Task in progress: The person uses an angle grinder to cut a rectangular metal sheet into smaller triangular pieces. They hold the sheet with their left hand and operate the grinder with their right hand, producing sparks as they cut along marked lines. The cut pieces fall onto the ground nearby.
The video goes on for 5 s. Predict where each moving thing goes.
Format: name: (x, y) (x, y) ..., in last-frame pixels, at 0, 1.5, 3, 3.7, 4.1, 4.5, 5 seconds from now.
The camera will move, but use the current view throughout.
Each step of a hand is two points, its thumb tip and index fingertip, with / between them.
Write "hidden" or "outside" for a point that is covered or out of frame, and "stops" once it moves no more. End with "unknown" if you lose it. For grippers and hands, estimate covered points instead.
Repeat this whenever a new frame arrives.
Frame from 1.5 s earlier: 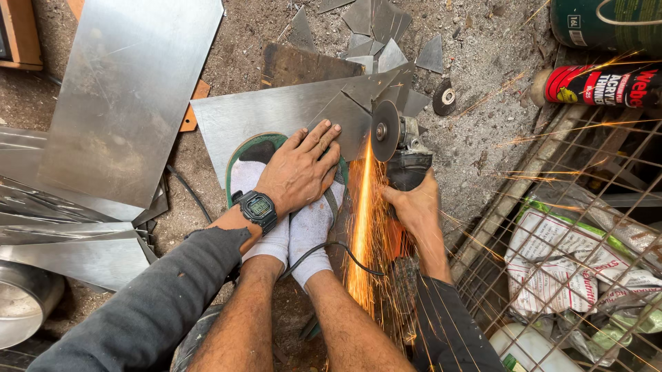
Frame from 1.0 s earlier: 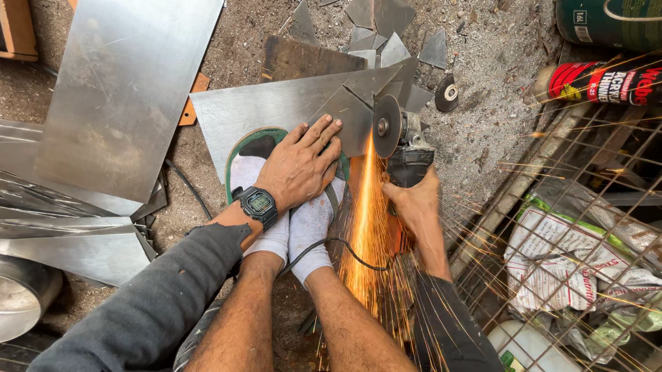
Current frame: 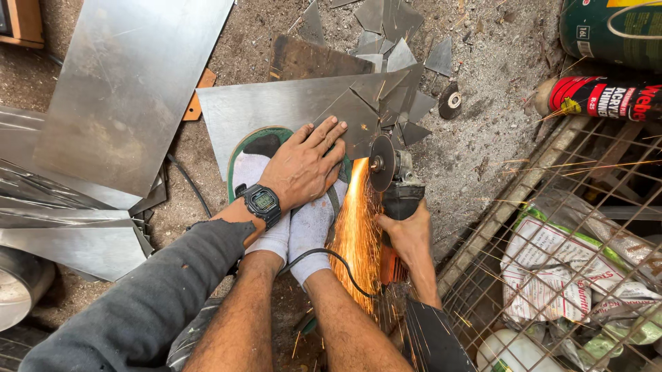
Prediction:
orange and black angle grinder: (399, 203) (402, 188) (404, 177) (407, 209) (412, 207) (409, 211) (403, 218)
scored metal sheet with pointed tip: (300, 112) (302, 109) (301, 106) (332, 112) (368, 95) (377, 98) (385, 101)
left hand: (338, 168)/(339, 145) (337, 167)/(336, 145) (334, 168)/(334, 145) (270, 102)/(264, 87) (308, 112)/(306, 105) (312, 120)/(309, 118) (333, 118)/(351, 101)
right hand: (379, 220)/(398, 200) (380, 211)/(399, 193) (382, 195)/(403, 173) (389, 220)/(399, 206) (394, 215)/(404, 203) (388, 221)/(404, 206) (384, 231)/(401, 214)

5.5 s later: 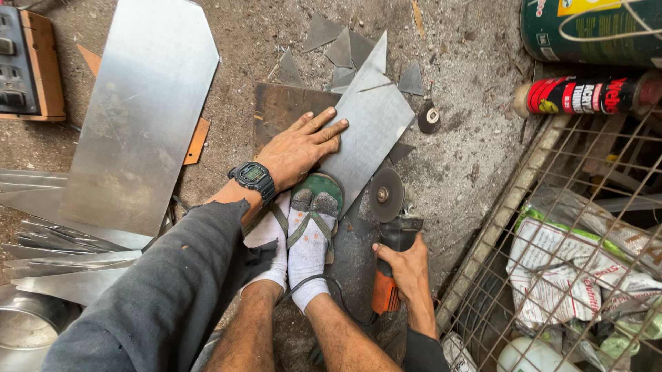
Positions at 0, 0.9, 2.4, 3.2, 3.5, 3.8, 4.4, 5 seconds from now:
orange and black angle grinder: (395, 235) (391, 242) (388, 239) (387, 230) (389, 226) (388, 223) (387, 216) (388, 209)
left hand: (318, 155)/(338, 141) (316, 157)/(328, 141) (317, 156)/(329, 140) (317, 155)/(327, 138) stops
right hand: (376, 248)/(392, 234) (372, 255)/(392, 232) (369, 258)/(389, 233) (370, 251)/(388, 230) (370, 249)/(389, 226) (368, 242)/(386, 219) (368, 236)/(387, 215) (367, 230)/(385, 207)

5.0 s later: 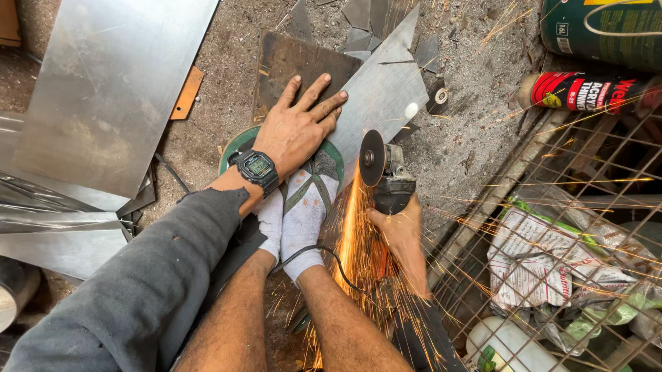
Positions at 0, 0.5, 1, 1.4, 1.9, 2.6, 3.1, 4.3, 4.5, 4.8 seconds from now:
orange and black angle grinder: (392, 192) (394, 185) (395, 179) (396, 173) (398, 165) (400, 154) (402, 146) (408, 123) (409, 120) (411, 114)
scored metal sheet with pointed tip: (370, 110) (370, 107) (371, 103) (369, 102) (367, 101) (365, 99) (364, 98) stops
right hand: (369, 212)/(389, 190) (371, 205)/(391, 184) (371, 199)/(391, 179) (373, 194)/(393, 174) (374, 185)/(394, 167) (377, 177)/(396, 156) (381, 171)/(399, 152) (385, 152)/(407, 135) (386, 148)/(406, 129) (384, 142)/(401, 124)

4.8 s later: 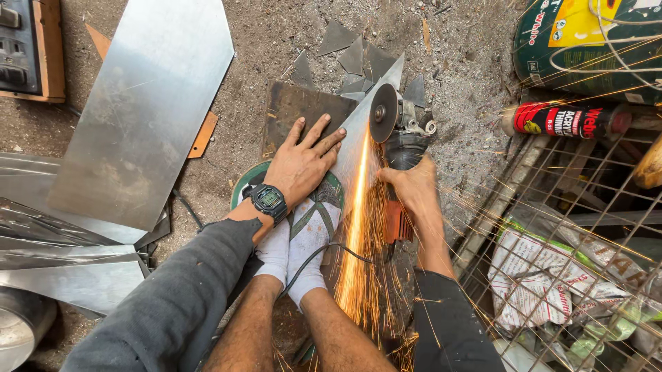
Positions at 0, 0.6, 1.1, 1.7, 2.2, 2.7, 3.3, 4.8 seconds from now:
orange and black angle grinder: (403, 149) (404, 139) (406, 134) (406, 128) (405, 135) (394, 191) (385, 239) (382, 247)
right hand: (380, 174)/(395, 157) (384, 166)/(399, 148) (386, 160)/(397, 149) (386, 155)/(401, 140) (384, 163)/(403, 147) (374, 210)/(389, 193) (368, 260)/(381, 241) (364, 265)/(378, 251)

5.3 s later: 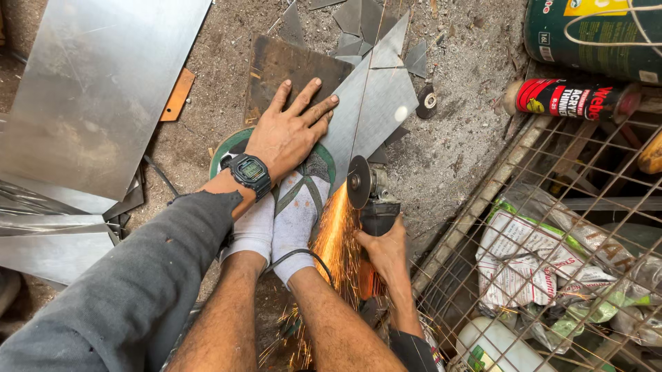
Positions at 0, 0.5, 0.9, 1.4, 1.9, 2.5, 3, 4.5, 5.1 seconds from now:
orange and black angle grinder: (376, 216) (376, 212) (374, 209) (374, 207) (378, 199) (379, 194) (379, 189) (380, 176) (382, 168)
right hand: (357, 235)/(375, 214) (357, 231)/(374, 212) (356, 232)/(372, 213) (356, 225)/(372, 206) (358, 220)/(376, 205) (360, 215)/(376, 197) (359, 208)/(377, 189) (359, 196)/(376, 177) (362, 188)/(378, 171)

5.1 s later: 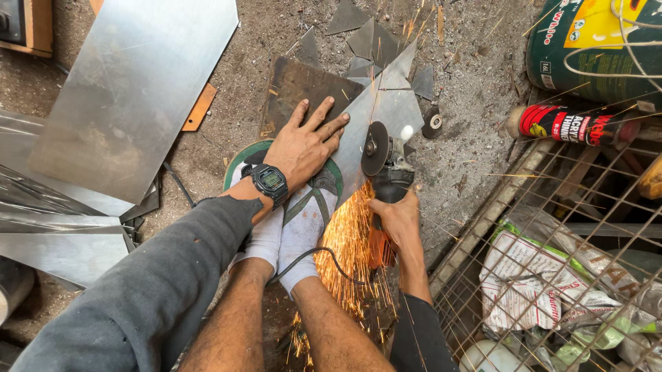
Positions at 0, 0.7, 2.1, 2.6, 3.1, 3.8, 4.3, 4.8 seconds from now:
orange and black angle grinder: (390, 183) (392, 175) (394, 162) (398, 154) (402, 145) (404, 134) (409, 126) (409, 197)
right hand: (371, 202)/(386, 186) (371, 196)/(386, 180) (375, 182)/(390, 165) (378, 175)/(388, 161) (379, 164)/(398, 148) (381, 158)/(399, 142) (384, 149)/(398, 131) (391, 204)/(401, 195)

